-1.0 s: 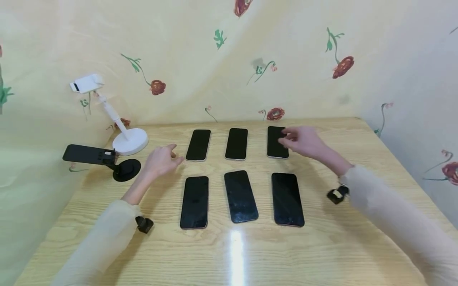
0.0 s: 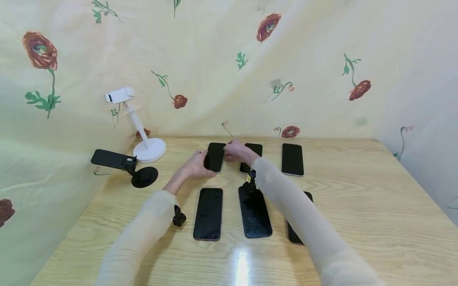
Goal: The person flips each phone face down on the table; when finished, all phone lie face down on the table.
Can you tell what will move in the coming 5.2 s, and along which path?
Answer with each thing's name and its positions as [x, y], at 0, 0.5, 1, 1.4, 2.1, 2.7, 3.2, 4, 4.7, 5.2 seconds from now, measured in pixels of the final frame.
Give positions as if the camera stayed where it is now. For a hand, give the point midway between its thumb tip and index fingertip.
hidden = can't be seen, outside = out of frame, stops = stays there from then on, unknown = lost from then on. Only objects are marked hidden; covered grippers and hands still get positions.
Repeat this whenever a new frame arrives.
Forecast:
white-backed smartphone: [215, 157] [215, 158] [215, 157] [214, 157] [213, 157] [212, 155] [211, 153] [206, 150] stops
left hand: [219, 162] [220, 163] [220, 162] [219, 162] [219, 162] [219, 161] [218, 160] [213, 156] stops
right hand: [232, 148] [232, 151] [232, 151] [232, 151] [231, 153] [228, 154] [224, 150] [214, 147] [212, 151] [212, 155]

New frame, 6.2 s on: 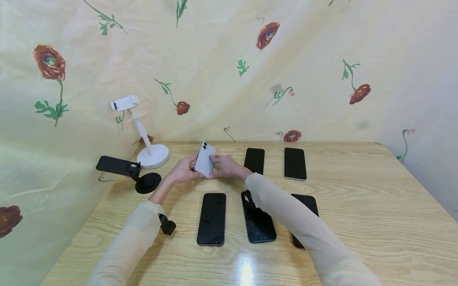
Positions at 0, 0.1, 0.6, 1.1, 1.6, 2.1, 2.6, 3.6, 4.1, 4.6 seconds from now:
left hand: [208, 163] [208, 163] [207, 167] [206, 169] [208, 169] [208, 172] [234, 167] [260, 168] stops
right hand: [216, 165] [216, 166] [216, 167] [217, 167] [217, 168] [227, 168] [259, 157] [271, 163] stops

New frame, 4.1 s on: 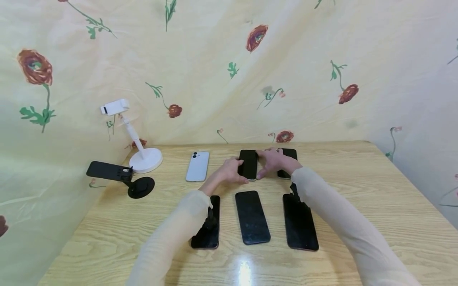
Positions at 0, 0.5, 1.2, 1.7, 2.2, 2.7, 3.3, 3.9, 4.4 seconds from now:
white-backed smartphone: [248, 164] [248, 164] [247, 161] [247, 160] [247, 158] [246, 157] [245, 157] stops
right hand: [263, 163] [263, 163] [262, 159] [261, 156] [258, 153] [255, 152] [254, 151] [252, 152] [250, 153]

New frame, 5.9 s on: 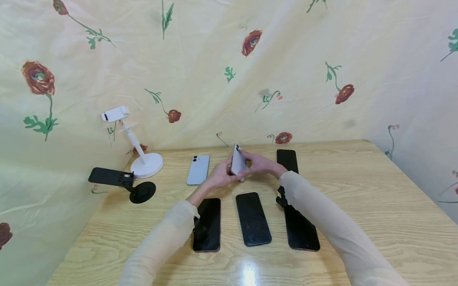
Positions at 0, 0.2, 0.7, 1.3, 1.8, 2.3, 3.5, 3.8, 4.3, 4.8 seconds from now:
left hand: [245, 164] [243, 165] [242, 166] [244, 168] [242, 170] [241, 170] [242, 172] [242, 173] [242, 174] [275, 168]

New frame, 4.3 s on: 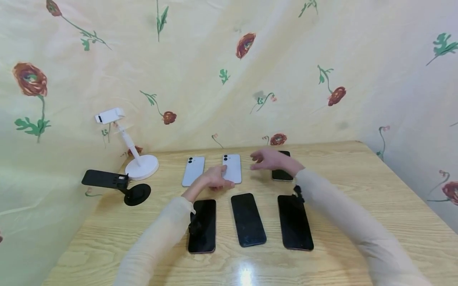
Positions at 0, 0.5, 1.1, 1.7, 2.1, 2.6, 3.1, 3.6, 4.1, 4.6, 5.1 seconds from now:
left hand: [238, 175] [270, 168] [292, 170] [291, 171] [292, 171] [291, 171] [291, 169] [292, 166] [292, 165] stops
right hand: [259, 161] [299, 155] [302, 164] [298, 164] [299, 164] [299, 164] [298, 163] [298, 161] [295, 157] [292, 155] [288, 153]

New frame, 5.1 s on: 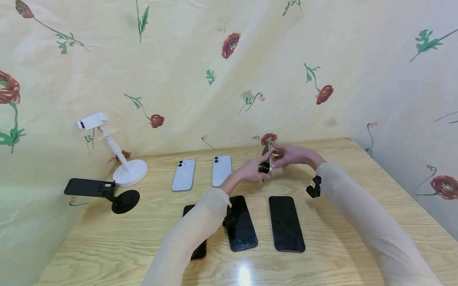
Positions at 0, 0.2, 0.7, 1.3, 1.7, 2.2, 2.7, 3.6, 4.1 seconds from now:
white-backed smartphone: [268, 159] [268, 159] [266, 158] [264, 159] [263, 159] [262, 160] [262, 160] [261, 164] [260, 165]
left hand: [279, 163] [279, 163] [276, 162] [274, 162] [272, 162] [270, 163] [270, 163] [266, 165] [264, 168]

